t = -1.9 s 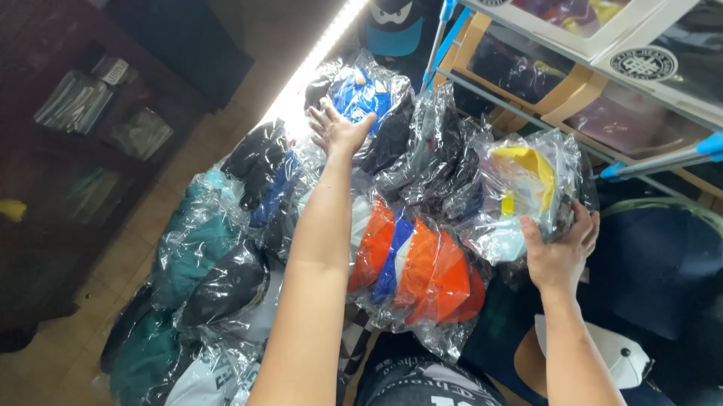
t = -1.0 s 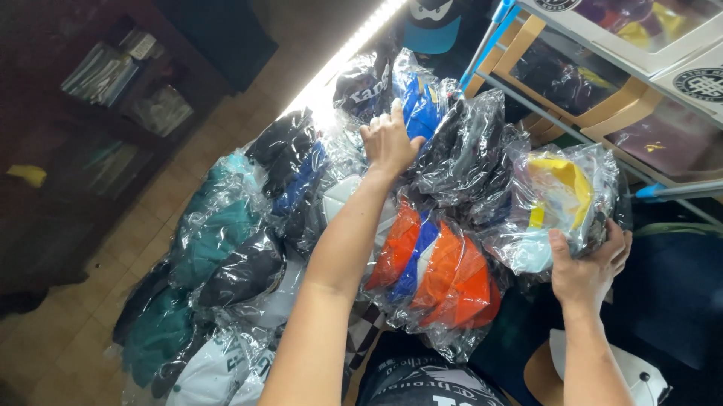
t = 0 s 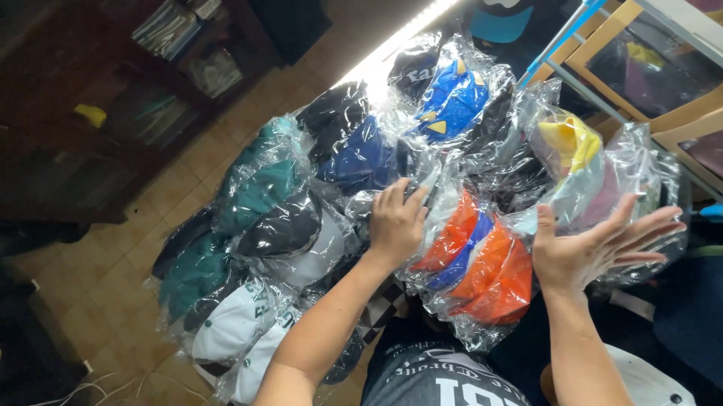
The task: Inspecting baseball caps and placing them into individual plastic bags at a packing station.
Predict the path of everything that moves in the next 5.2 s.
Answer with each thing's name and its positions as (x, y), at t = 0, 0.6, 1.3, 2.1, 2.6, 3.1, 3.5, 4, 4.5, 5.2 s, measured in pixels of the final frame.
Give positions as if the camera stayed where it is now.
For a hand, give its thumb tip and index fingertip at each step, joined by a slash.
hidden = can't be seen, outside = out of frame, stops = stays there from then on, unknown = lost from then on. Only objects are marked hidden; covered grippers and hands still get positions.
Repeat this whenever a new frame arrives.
bagged dark cap: (390, 186) (382, 173) (375, 174) (366, 164) (366, 164) (407, 183) (405, 192) hidden hidden hidden
bagged navy cap with blue brim: (359, 158) (359, 158) (359, 158) (359, 158) (359, 158) (359, 158) (365, 154) (388, 171) (381, 179) (385, 178)
left hand: (422, 208)/(426, 187) (381, 202)/(380, 189) (351, 180)/(357, 162) (343, 173)/(348, 153) (343, 173)/(348, 155) (393, 216)/(411, 211) (358, 164)/(329, 132) (385, 204)/(375, 206) (362, 163)/(344, 141) (358, 147)/(339, 121)
right hand: (540, 204)/(638, 189) (420, 227)/(408, 189) (428, 232)/(421, 196) (433, 234)/(429, 197) (433, 233)/(430, 197) (431, 229)/(427, 174) (421, 228)/(419, 193) (408, 217)/(375, 176) (407, 225)/(386, 181) (411, 218)/(388, 171)

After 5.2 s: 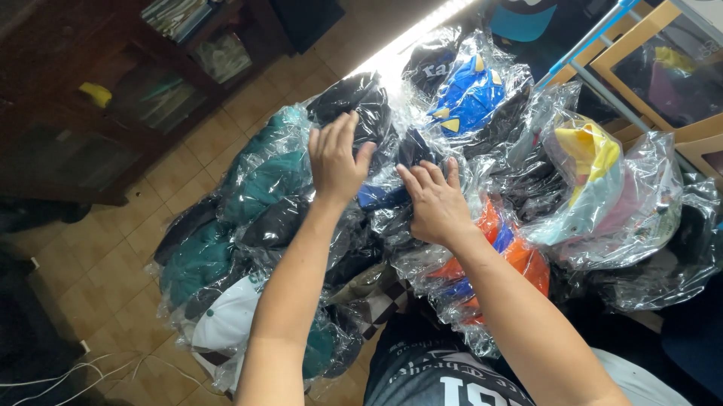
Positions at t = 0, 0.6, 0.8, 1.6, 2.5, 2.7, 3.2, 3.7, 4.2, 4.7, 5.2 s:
black cap with grey brim and fish logo: (277, 223) (277, 223) (277, 223) (313, 238) (299, 250) (304, 248) (486, 155) stops
clear plastic bag: (277, 223) (277, 223) (277, 223) (321, 249) (303, 263) (306, 264) (486, 156) (488, 152) stops
bagged green cap: (267, 175) (267, 175) (267, 175) (267, 175) (267, 175) (267, 175) (267, 175) (279, 190) (298, 227) (325, 257) (307, 240)
bagged navy cap with blue brim: (398, 175) (353, 140) stops
left hand: (373, 141)/(355, 113) (380, 180)/(382, 142) (376, 175)/(379, 140) (299, 242)/(260, 212) (279, 236)/(267, 217) (286, 235)/(274, 217) (256, 209)/(241, 188) (278, 215)/(245, 180) (299, 257)/(283, 251) (286, 287)/(288, 264) (263, 239)/(266, 218)
right hand: (422, 217)/(401, 167) (447, 240)/(458, 227) (450, 239)/(460, 227) (423, 249)/(443, 204) (357, 264)/(355, 250) (354, 269)/(357, 254) (535, 197)/(546, 192) (489, 201)/(557, 187) (427, 236)/(438, 218) (374, 278)/(374, 263) (447, 233)/(453, 229)

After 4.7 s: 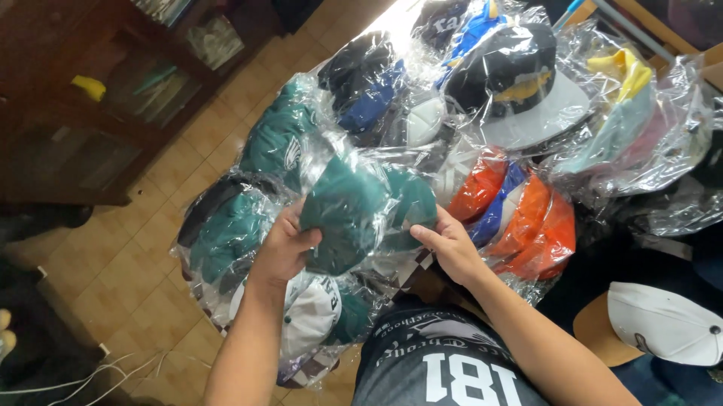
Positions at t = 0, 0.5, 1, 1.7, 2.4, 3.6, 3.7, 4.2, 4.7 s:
black cap with grey brim and fish logo: (514, 85) (514, 85) (517, 76) outside outside outside outside outside outside
clear plastic bag: (514, 85) (514, 85) (517, 76) outside outside outside outside outside outside
bagged green cap: (361, 209) (345, 189) (337, 178) (476, 97) (450, 104) stops
left hand: (332, 234)/(330, 213) (305, 186)/(305, 167) (297, 174)/(293, 160) (451, 125)/(427, 59) outside outside outside outside outside
right hand: (412, 225)/(408, 211) (479, 175)/(483, 173) (513, 128)/(514, 141) outside outside outside outside outside outside

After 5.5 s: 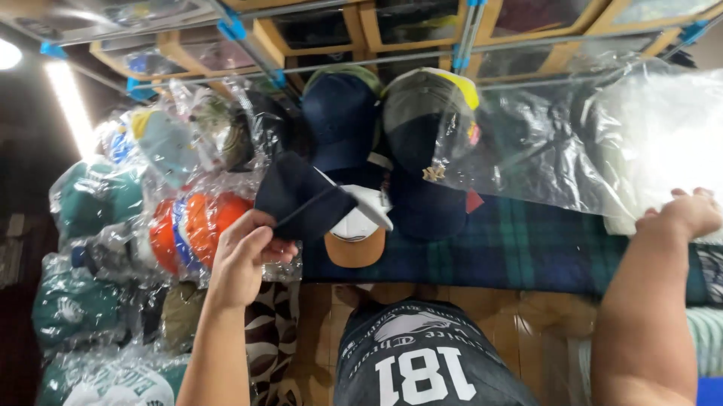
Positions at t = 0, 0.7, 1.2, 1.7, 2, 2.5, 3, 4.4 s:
black cap with grey brim and fish logo: (314, 201) (340, 111) (340, 118) stops
clear plastic bag: (548, 147) (548, 169) (547, 200) (546, 238) (491, 260) (486, 263) (543, 272) (543, 186)
left hand: (275, 230)/(280, 228) (342, 134)/(335, 127) (562, 211)/(536, 103) (457, 190)/(458, 173) (477, 285)/(491, 255) (460, 267)/(455, 249) (537, 219)/(520, 218) (498, 271)/(493, 278)
right hand: (693, 199)/(691, 185) outside/(717, 229) unknown

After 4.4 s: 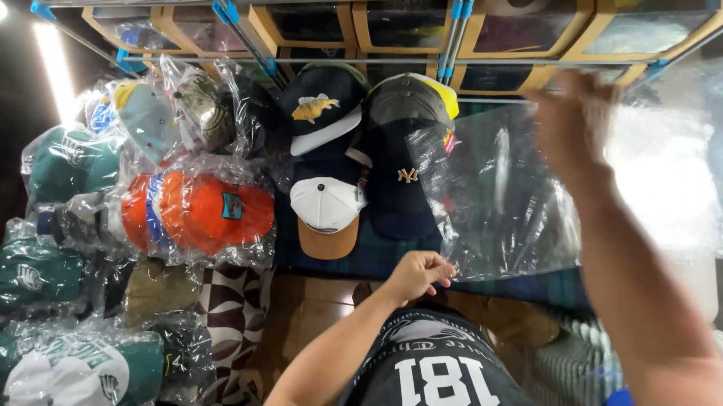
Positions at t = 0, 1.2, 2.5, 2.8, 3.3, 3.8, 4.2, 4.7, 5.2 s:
clear plastic bag: (503, 192) (459, 231) (476, 240) (484, 253) (475, 269) (481, 243) (481, 243) (495, 247) (504, 246)
left hand: (455, 269)/(450, 276) (396, 276)/(395, 276) (382, 287)/(389, 264) (407, 293)/(429, 279) (399, 298)/(410, 291) (429, 247)/(423, 246) (436, 266)/(424, 243) (454, 291)/(485, 229) (457, 290)/(481, 227)
right hand: (530, 106)/(541, 85) (475, 270)/(486, 233) (500, 329)/(505, 325) (523, 340)/(519, 338) (523, 298)/(520, 277) (535, 272)/(525, 282) (534, 285)/(536, 295) (495, 260)/(508, 222) (526, 244)/(555, 228)

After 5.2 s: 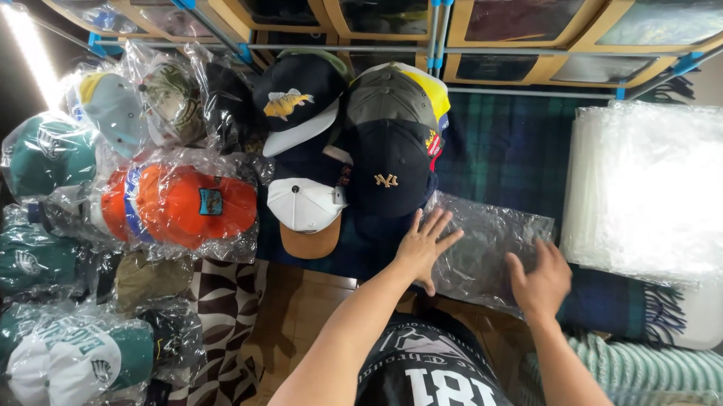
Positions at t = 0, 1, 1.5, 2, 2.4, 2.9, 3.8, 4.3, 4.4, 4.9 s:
black cap with grey brim and fish logo: (299, 104) (299, 104) (299, 104) (299, 104) (299, 104) (292, 97) (361, 155) (355, 198) (353, 203) (381, 182)
clear plastic bag: (488, 250) (709, 223) (669, 194) (651, 195) (644, 191) stops
left hand: (432, 296)/(462, 232) (428, 279)/(454, 242) (631, 258)/(635, 199) (615, 235)/(630, 166) (616, 229)/(627, 168) (294, 145)/(285, 114) (269, 192)/(199, 169) (291, 130)/(291, 139) (291, 94)/(288, 98) (302, 106)/(314, 94)
right hand: (508, 253)/(540, 238) (671, 251)/(680, 261) (688, 241)/(716, 270) (616, 191)/(660, 156) (645, 182)/(684, 156) (624, 158)/(666, 145) (342, 204)/(351, 207) (365, 256)/(378, 259) (358, 260)/(371, 262) (399, 254)/(409, 261)

